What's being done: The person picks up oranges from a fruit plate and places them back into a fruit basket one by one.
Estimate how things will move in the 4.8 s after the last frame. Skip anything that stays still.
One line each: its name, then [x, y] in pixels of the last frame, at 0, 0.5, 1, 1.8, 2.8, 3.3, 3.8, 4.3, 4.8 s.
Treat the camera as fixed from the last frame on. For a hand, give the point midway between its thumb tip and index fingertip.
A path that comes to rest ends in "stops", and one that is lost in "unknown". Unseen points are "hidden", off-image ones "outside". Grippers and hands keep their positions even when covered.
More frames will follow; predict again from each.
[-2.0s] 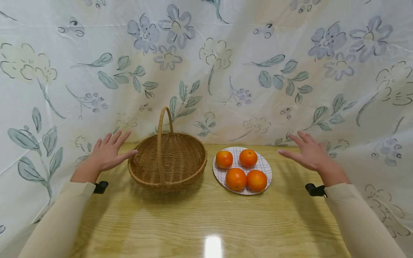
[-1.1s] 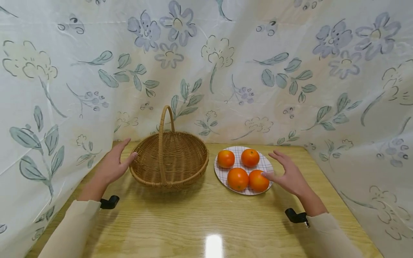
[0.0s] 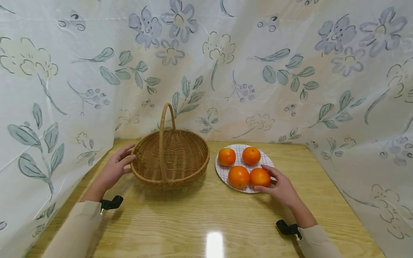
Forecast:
orange: [259, 178] [259, 178] [261, 177] [255, 164] [216, 150] [199, 139] [183, 135] [171, 139] [170, 142]
right hand: [260, 176] [260, 177] [261, 175] [256, 162] [216, 147] [198, 137] [180, 132] [168, 137] [168, 140]

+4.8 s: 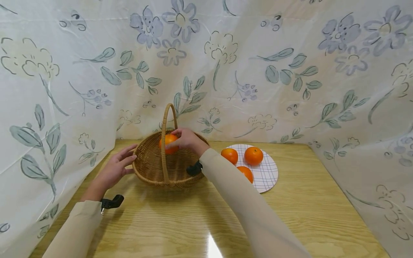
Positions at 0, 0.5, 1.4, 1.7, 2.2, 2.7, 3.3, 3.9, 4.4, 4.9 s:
orange: [169, 144] [171, 151] [177, 156] [179, 162] stops
right hand: [168, 142] [169, 148] [174, 152] [174, 147] [180, 138] [215, 136] [247, 152] [248, 170] [245, 173] [243, 173]

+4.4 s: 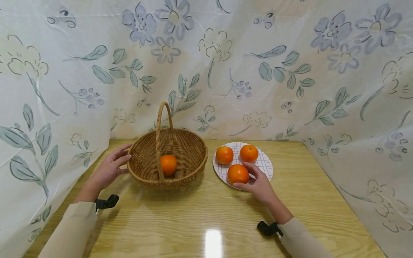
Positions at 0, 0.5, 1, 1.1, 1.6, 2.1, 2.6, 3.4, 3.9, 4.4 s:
orange: [238, 176] [238, 175] [238, 173] [238, 173] [237, 166] [232, 154] [214, 139] [186, 132] [175, 131] [171, 137]
right hand: [240, 173] [238, 173] [238, 172] [238, 171] [238, 165] [233, 152] [215, 137] [186, 129] [174, 129] [170, 136]

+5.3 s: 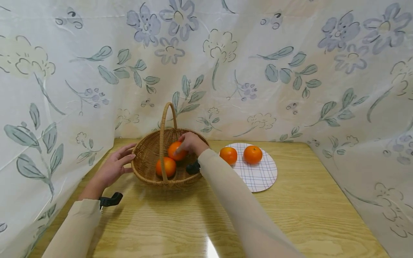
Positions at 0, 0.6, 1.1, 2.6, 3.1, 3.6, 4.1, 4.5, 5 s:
orange: [177, 151] [179, 155] [184, 159] stops
orange: [253, 155] [253, 155] [253, 155] [253, 155] [253, 154] [253, 154] [250, 150] [245, 144] [230, 138]
right hand: [177, 148] [180, 144] [191, 135] [255, 147] [254, 151] [253, 152] [250, 147] [244, 141] [229, 136]

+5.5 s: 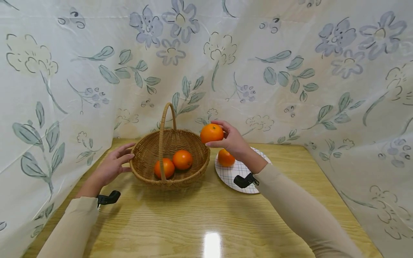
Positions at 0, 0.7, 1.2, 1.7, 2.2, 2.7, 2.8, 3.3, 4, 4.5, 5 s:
orange: [212, 135] [194, 131] [182, 131] [176, 131] [171, 138] [169, 145] [169, 145] [169, 152] [165, 154] stops
right hand: [209, 133] [190, 128] [178, 129] [172, 130] [168, 137] [165, 143] [165, 144] [167, 147] [175, 134] [204, 132] [225, 143]

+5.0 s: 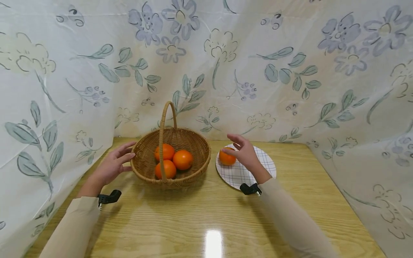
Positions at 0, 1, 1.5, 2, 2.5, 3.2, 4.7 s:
orange: [228, 156] [227, 155] [230, 156] [234, 158] [237, 157] [229, 149] [190, 132]
right hand: [226, 142] [226, 153] [228, 155] [233, 156] [236, 155] [228, 147] [187, 129]

